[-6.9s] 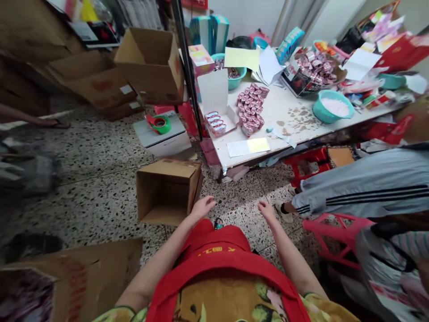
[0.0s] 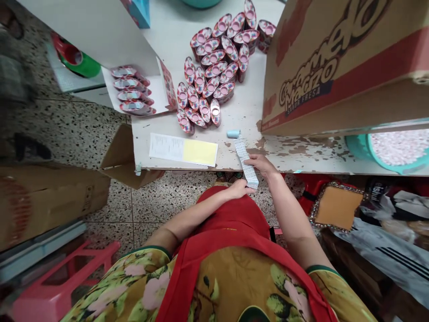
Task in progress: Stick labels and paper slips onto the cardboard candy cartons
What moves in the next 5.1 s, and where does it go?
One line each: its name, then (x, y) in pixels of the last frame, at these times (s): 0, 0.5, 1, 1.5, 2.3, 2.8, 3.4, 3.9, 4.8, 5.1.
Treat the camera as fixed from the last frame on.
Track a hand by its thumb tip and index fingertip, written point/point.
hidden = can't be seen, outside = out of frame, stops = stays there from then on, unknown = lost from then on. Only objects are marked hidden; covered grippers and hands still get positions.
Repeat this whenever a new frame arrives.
strip of small stickers: (246, 165) (243, 156) stops
small white sticker: hidden hidden hidden (253, 158) hidden outside outside outside stops
left hand: (256, 193)/(254, 191) (236, 155)/(236, 148) (238, 143)/(237, 144) (236, 162)/(246, 155) unknown
right hand: (244, 162)/(244, 159) (242, 157)/(241, 153) (245, 155)/(244, 153) (259, 158)/(261, 161) unknown

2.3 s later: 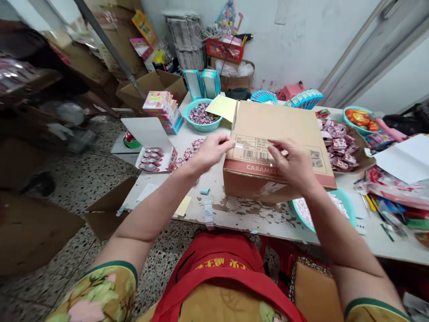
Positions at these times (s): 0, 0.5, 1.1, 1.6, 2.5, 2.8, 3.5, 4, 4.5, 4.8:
small white sticker: (240, 145) (252, 138) (247, 139) stops
white printed label: (157, 194) (157, 194) (157, 194) (157, 194) (157, 194) (157, 194) (157, 194) (137, 195) (175, 189) (194, 192)
left hand: (236, 142)/(232, 149) (248, 137)/(246, 141) (240, 136)/(232, 137) (237, 131)/(231, 112) (160, 194)/(165, 186) (161, 194)/(165, 187) (161, 194)/(164, 193) (125, 197)/(128, 196) (161, 198)/(158, 188) (182, 189)/(182, 178)
right hand: (269, 147)/(265, 142) (262, 145)/(254, 138) (258, 147)/(249, 140) (256, 145)/(251, 140) (178, 197)/(177, 191) (169, 194)/(173, 190) (161, 194)/(160, 195) (180, 191)/(181, 190) (175, 184)/(176, 185) (188, 190)/(190, 189)

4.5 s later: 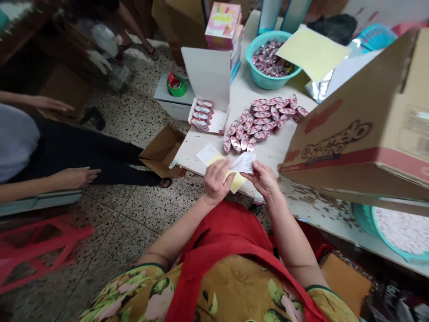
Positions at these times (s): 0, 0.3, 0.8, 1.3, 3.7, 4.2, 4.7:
brown printed candy carton: (365, 130) (365, 130) (365, 130) (365, 130) (338, 166) (379, 177) (379, 177)
white printed label: (244, 164) (271, 175) (305, 195) (417, 227) outside outside outside
left hand: (237, 173)/(235, 161) (263, 169)/(262, 154) (309, 194)/(302, 174) outside (332, 134)/(317, 132) outside outside
right hand: (251, 160)/(249, 160) (285, 177)/(277, 173) (331, 202)/(314, 197) outside outside outside outside

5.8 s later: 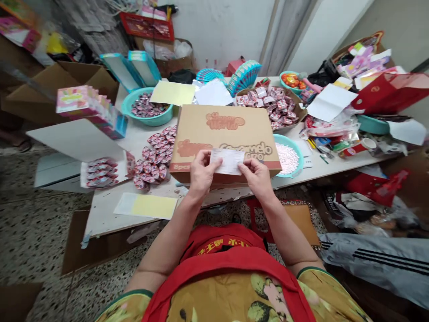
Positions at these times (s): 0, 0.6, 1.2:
white printed label: (227, 162) (272, 148) (268, 145)
left hand: (224, 157)/(218, 156) (262, 140)/(258, 147) (258, 137)/(257, 142)
right hand: (240, 164)/(242, 167) (284, 146)/(284, 151) (277, 144)/(279, 148)

